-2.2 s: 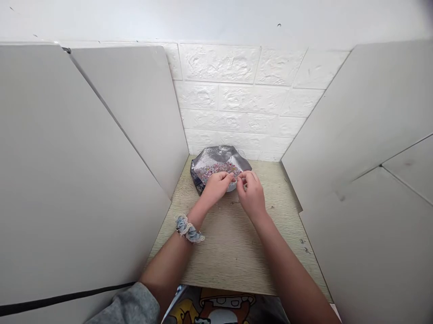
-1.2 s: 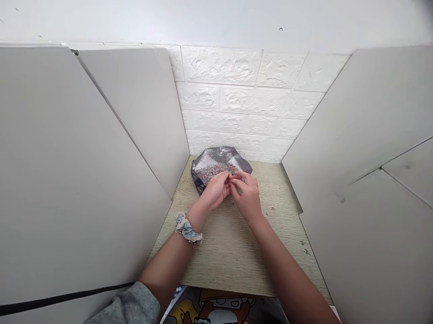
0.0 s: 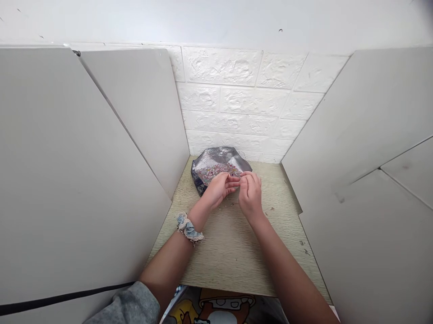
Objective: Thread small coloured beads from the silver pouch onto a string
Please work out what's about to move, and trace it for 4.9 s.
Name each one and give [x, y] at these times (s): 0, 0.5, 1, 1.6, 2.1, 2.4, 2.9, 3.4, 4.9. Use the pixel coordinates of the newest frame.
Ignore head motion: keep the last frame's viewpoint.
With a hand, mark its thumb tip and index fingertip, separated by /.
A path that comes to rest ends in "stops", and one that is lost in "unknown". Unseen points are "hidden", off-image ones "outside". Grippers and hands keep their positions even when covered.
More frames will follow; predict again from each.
left hand: [231, 175]/[232, 178] [235, 178]/[236, 180] [235, 179]/[237, 182] [235, 179]/[236, 182] [238, 180]/[236, 185] [238, 176]/[239, 183] [232, 176]/[241, 178] [223, 165]/[239, 179] [236, 176]/[240, 163]
right hand: [244, 180]/[237, 183] [239, 180]/[235, 177] [239, 180]/[235, 182] [238, 180]/[234, 181] [241, 179]/[237, 181] [243, 178]/[239, 181] [247, 177]/[245, 179] [241, 179]/[237, 180] [235, 185]/[229, 186]

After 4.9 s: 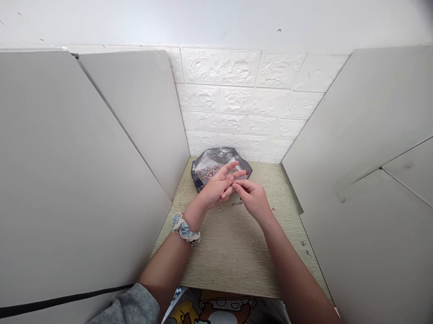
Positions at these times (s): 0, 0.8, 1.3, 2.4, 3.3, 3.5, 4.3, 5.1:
thin clear beading string: [233, 184] [233, 183] [232, 185] [233, 184] [235, 183] [231, 183] [232, 183] [240, 177]
left hand: [236, 176]/[240, 164] [236, 176]/[240, 167] [236, 176]/[241, 169] [237, 177]/[240, 167] [234, 174]/[238, 164] [234, 175]/[238, 165] [235, 176]/[239, 167] [239, 176]/[242, 180]
right hand: [235, 185]/[229, 187] [235, 185]/[231, 190] [234, 187]/[229, 192] [234, 187]/[229, 193] [241, 186]/[238, 183] [235, 185]/[231, 189] [232, 184]/[227, 189] [242, 182]/[238, 184]

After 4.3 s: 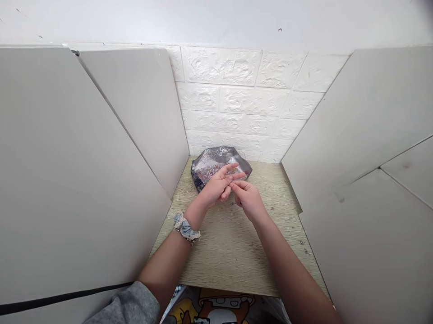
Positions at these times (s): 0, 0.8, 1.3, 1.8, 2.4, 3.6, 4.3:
thin clear beading string: [231, 183] [239, 177] [240, 179] [239, 179] [236, 176] [241, 177] [241, 177]
left hand: [235, 175]/[239, 166] [238, 175]/[242, 180] [240, 180]/[238, 184] [233, 173]/[232, 179] [236, 174]/[238, 179] [241, 177]/[241, 183] [242, 177]/[240, 186]
right hand: [231, 183]/[226, 188] [241, 181]/[238, 183] [243, 181]/[239, 183] [249, 178]/[247, 167] [239, 183]/[242, 163] [247, 175]/[240, 176] [243, 179]/[241, 176]

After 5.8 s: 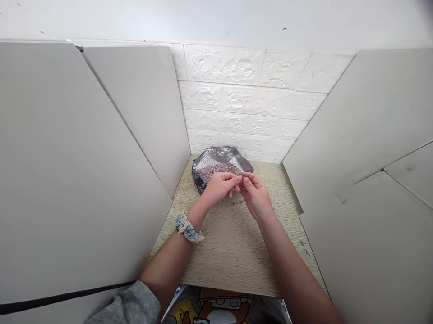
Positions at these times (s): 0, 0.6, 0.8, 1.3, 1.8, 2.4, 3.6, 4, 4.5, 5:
thin clear beading string: [242, 177] [241, 177] [241, 177] [241, 177] [241, 178] [242, 178] [241, 178] [241, 179] [245, 179] [254, 181]
right hand: [245, 179]/[243, 176] [243, 180]/[242, 176] [242, 180]/[241, 177] [243, 180]/[242, 177] [242, 180]/[240, 177] [244, 179]/[241, 177] [243, 180]/[240, 177] [242, 180]/[237, 180] [248, 181]/[242, 183] [278, 171]/[274, 174]

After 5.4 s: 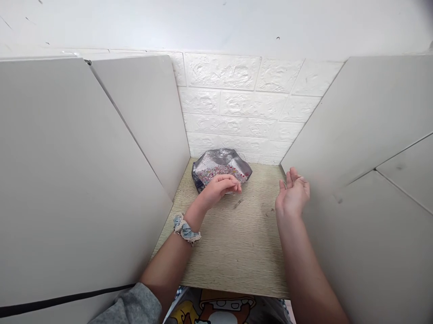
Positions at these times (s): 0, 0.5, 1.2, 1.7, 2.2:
thin clear beading string: [265, 183] [277, 180] [267, 172] [264, 183] [261, 180]
left hand: [237, 183]/[235, 191] [237, 181]/[236, 189] [220, 175]/[237, 169] [229, 184]/[218, 197] [232, 195]/[227, 204]
right hand: [303, 179]/[296, 178] [324, 182]/[315, 178] [298, 176]/[290, 175] [299, 175]/[289, 177] [288, 175]/[280, 174]

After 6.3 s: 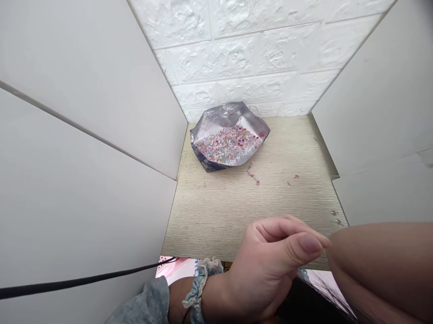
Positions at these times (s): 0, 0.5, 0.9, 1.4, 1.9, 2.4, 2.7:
thin clear beading string: hidden hidden hidden [243, 145] [247, 146] [247, 150] [248, 158]
left hand: [323, 240]/[320, 255] [359, 320]/[322, 298] [262, 226]/[259, 229] [235, 165]/[232, 157] [239, 138]/[250, 142] [251, 148]/[249, 157] [249, 159]/[244, 163]

